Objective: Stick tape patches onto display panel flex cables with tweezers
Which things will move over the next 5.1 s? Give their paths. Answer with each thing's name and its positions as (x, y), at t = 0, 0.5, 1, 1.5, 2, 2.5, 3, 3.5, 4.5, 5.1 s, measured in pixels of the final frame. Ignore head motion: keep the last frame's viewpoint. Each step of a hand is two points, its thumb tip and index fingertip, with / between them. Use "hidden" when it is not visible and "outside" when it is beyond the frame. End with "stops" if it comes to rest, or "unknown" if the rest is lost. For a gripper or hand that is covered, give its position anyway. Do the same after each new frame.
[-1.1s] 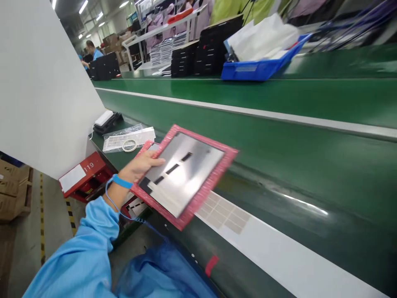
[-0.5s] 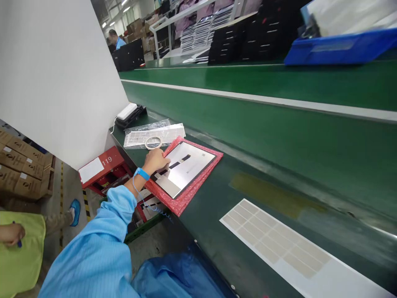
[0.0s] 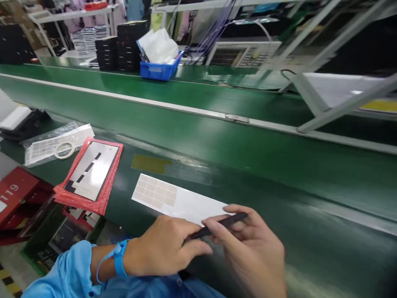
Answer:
black tweezers: (217, 226) (195, 150) (190, 151) (188, 152) (193, 150) (211, 155) (215, 166) (219, 167) (271, 175) (271, 176)
small yellow tape patch: hidden (170, 162) (170, 162) (170, 163) (174, 161) (185, 163) (188, 174) (193, 177) (243, 179) (243, 178)
left hand: (210, 251)/(207, 247) (166, 167)/(165, 161) (168, 171)/(167, 163) (168, 172)/(167, 164) (166, 171)/(165, 163) (164, 165)/(168, 167) (178, 179)/(175, 168) (168, 178)/(168, 170) (164, 180)/(166, 182) (165, 179)/(167, 183)
right hand: (209, 222)/(226, 212) (187, 146)/(192, 151) (181, 147)/(187, 152) (179, 148)/(185, 152) (186, 145)/(191, 151) (206, 147)/(208, 154) (208, 159)/(210, 166) (218, 158)/(215, 167) (276, 166)/(259, 172) (278, 166)/(261, 172)

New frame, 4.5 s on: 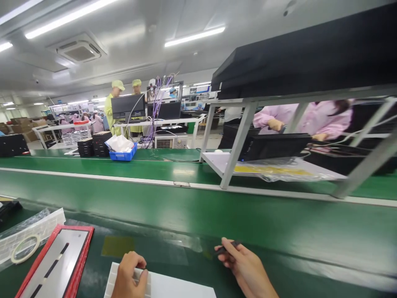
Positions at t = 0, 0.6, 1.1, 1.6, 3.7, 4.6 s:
left hand: (141, 270)/(143, 273) (143, 268)/(146, 274) (142, 265)/(145, 273) (140, 260)/(143, 269) unknown

